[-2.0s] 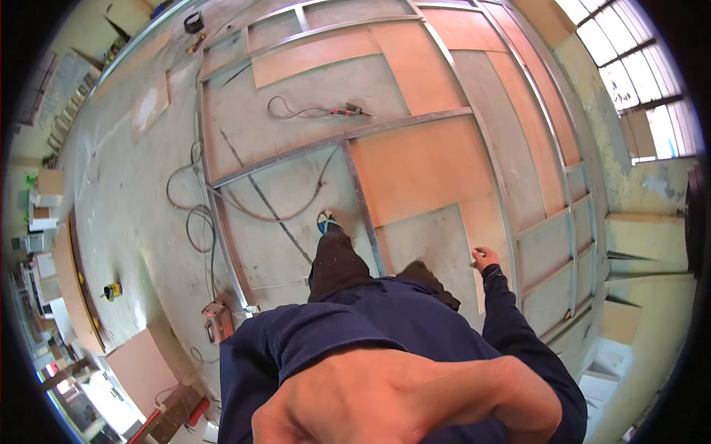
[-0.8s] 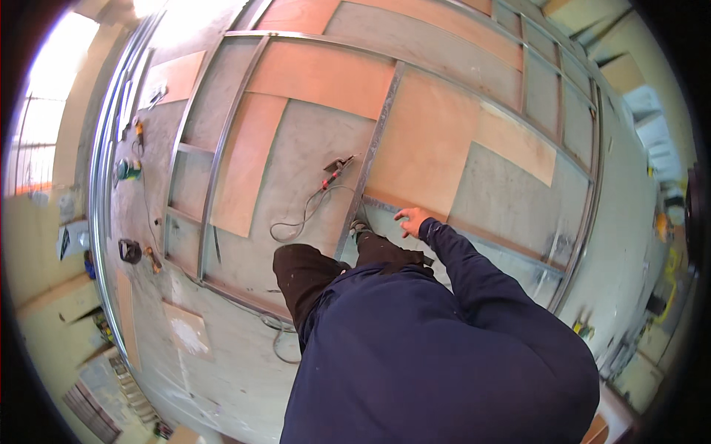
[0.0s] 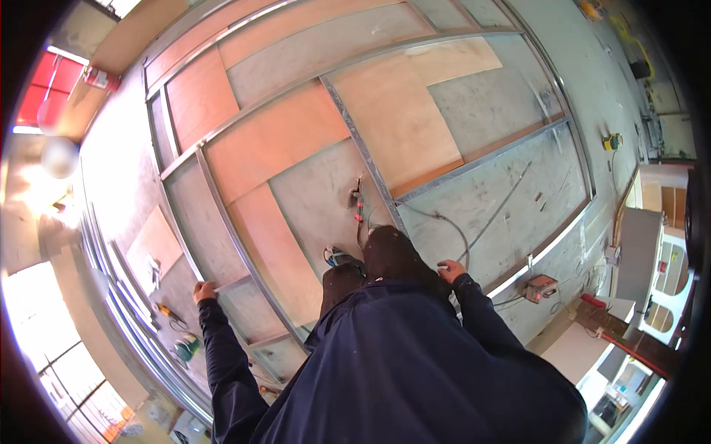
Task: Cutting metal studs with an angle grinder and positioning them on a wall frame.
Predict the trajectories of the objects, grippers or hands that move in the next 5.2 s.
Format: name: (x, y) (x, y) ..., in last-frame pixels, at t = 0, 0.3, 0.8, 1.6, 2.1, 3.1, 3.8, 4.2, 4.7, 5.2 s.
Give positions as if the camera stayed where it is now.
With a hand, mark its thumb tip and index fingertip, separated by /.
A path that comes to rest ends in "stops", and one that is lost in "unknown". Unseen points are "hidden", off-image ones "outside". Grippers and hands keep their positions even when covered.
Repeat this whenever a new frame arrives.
paint-speckled metal stud: (384, 193) (384, 193) (384, 193) (399, 203) stops
left hand: (234, 271)/(229, 275) (299, 215)/(291, 213) (323, 173)/(322, 170) (358, 135)/(374, 128) (358, 135)/(372, 129) (363, 141)/(375, 133) stops
right hand: (452, 272)/(452, 267) (456, 284)/(456, 281) (416, 283)/(415, 276) (414, 253)/(426, 248) (418, 256)/(425, 250) (420, 262)/(426, 255) (420, 263)/(427, 256) (420, 263)/(427, 256) (421, 259)/(426, 255) (421, 255)/(425, 252)

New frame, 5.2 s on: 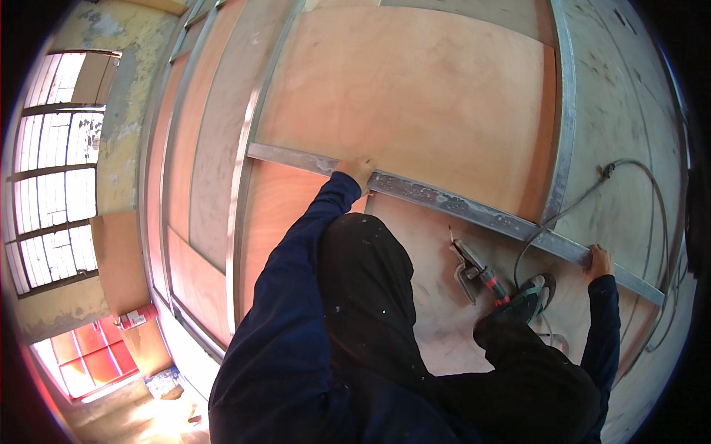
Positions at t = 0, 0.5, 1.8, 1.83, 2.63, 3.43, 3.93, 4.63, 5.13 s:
paint-speckled metal stud: (505, 223) (504, 223) (500, 222) (505, 225) (484, 223) (487, 223) (486, 222) (489, 222) (496, 223)
galvanized metal stud: (567, 64) (567, 64) (567, 64) (567, 64) (572, 48) (579, 50) stops
grey welding cable: (607, 171) (607, 171) (607, 171) (607, 171) (607, 171) (607, 171) (607, 171) (607, 171) (611, 193)
right hand: (588, 264)/(591, 253) (586, 266)/(590, 253) (559, 254)/(568, 237) (556, 251)/(565, 235) (539, 200)/(550, 208) (537, 201)/(546, 212) (536, 201)/(546, 210) (540, 203)/(550, 211) (563, 255)/(570, 257)

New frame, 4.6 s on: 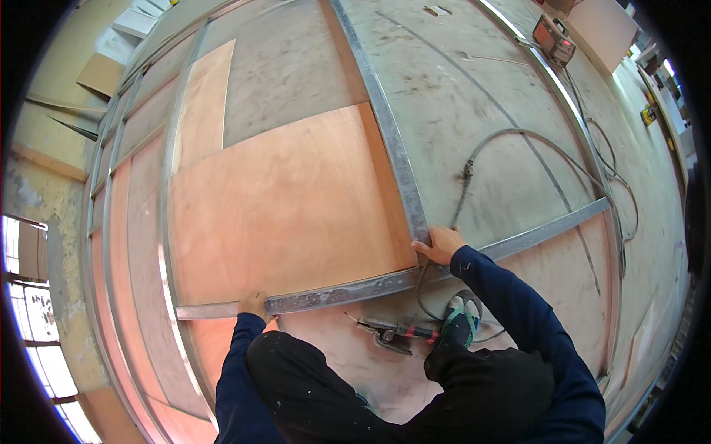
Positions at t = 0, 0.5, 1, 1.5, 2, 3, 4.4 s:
paint-speckled metal stud: (391, 282) (397, 279) (399, 273) (402, 269) (401, 262) (405, 274) (401, 276)
galvanized metal stud: (375, 92) (366, 99) (366, 99) (366, 99) (366, 99) (391, 122) (390, 127)
grey welding cable: (468, 170) (476, 187) (543, 266) (548, 288) (543, 292) stops
left hand: (277, 317)/(266, 299) (275, 316)/(266, 298) (271, 295)/(271, 290) (276, 286)/(279, 282) (268, 286)/(269, 283) (259, 296)/(261, 294) (259, 299)/(261, 294)
right hand: (416, 244)/(433, 241) (462, 269)/(470, 266) (505, 336)/(507, 328) (513, 318)/(512, 320) (488, 203)/(494, 194) (417, 241)/(435, 240) (409, 247)/(433, 242)

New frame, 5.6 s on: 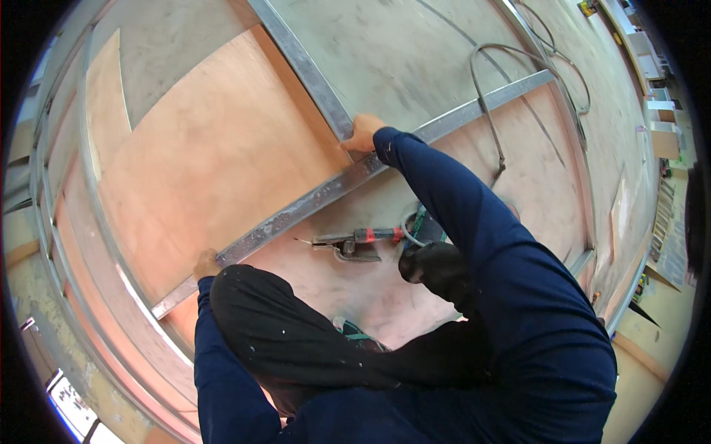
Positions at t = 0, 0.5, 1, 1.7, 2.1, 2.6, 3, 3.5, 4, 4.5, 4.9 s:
paint-speckled metal stud: (344, 182) (336, 191) (337, 187) (338, 186) (340, 185) (324, 189) (343, 182) (314, 202) (302, 204) (300, 195) (302, 193)
galvanized metal stud: (272, 22) (264, 13) (266, 20) (270, 27) (273, 24) (278, 21) (279, 33) (241, 26) stops
left hand: (218, 259)/(216, 254) (217, 259)/(219, 255) (229, 265)/(218, 254) (232, 266)/(216, 256) (223, 263)/(216, 255) (215, 257)/(212, 258) (216, 255)/(217, 250) (239, 262)/(226, 247) (238, 258)/(218, 243) (280, 308)/(242, 317) (285, 304)/(245, 311)
right hand: (339, 149)/(363, 140) (346, 146)/(360, 126) (343, 143)/(357, 125) (339, 149)/(356, 128) (343, 149)/(361, 129) (339, 153)/(355, 130) (342, 149)/(359, 117) (331, 201)/(314, 175) (339, 194)/(321, 177) (344, 188)/(325, 171) (346, 188)/(325, 169)

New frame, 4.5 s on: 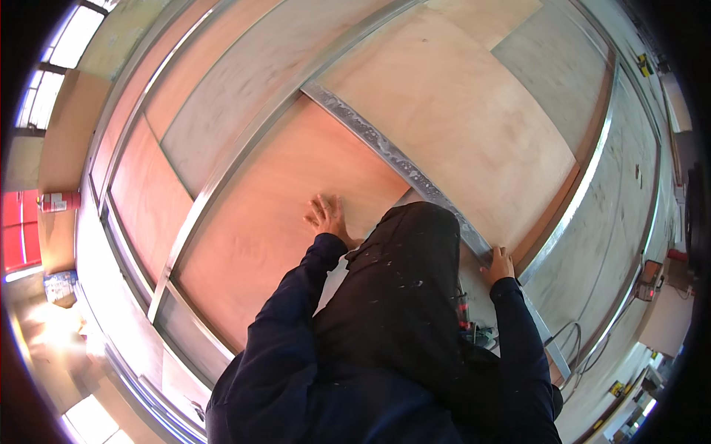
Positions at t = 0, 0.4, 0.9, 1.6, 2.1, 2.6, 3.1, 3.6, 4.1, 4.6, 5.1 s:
paint-speckled metal stud: (467, 233) (470, 235) (474, 244) (474, 243) (484, 253) (475, 265) (483, 266) (486, 264) (478, 260) (440, 203) (369, 133)
left hand: (362, 238)/(335, 197) (364, 241)/(339, 197) (356, 238)/(332, 196) (389, 172)/(386, 135) (383, 168)/(384, 133) (362, 157)/(367, 126) (352, 156)/(359, 125) (379, 166)/(382, 131) (375, 171)/(375, 134) (385, 169)/(376, 128) (337, 193)/(310, 174)
right hand: (483, 269)/(493, 251) (484, 271)/(496, 252) (491, 268)/(492, 252) (491, 274)/(494, 254) (491, 269)/(504, 256) (522, 344)/(515, 349) (535, 330)/(528, 339) (539, 315)/(534, 311) (528, 309)/(522, 312) (435, 205)/(444, 183) (376, 150)/(380, 126)

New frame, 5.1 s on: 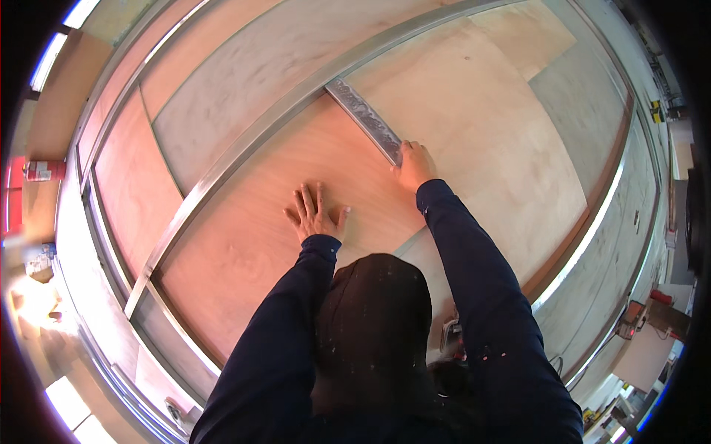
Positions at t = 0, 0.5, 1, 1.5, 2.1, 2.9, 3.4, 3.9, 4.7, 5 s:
paint-speckled metal stud: (391, 148) (428, 201) (444, 199) (444, 202) (445, 205) (394, 153) (391, 152) (391, 151) (445, 198) (451, 209)
right hand: (396, 168)/(404, 141) (400, 167)/(409, 143) (415, 165)/(419, 144) (413, 164)/(417, 138) (413, 164)/(418, 146) (400, 171)/(411, 145) (396, 172)/(408, 146) (397, 172)/(407, 144) (410, 164)/(414, 144) (410, 166)/(413, 145)

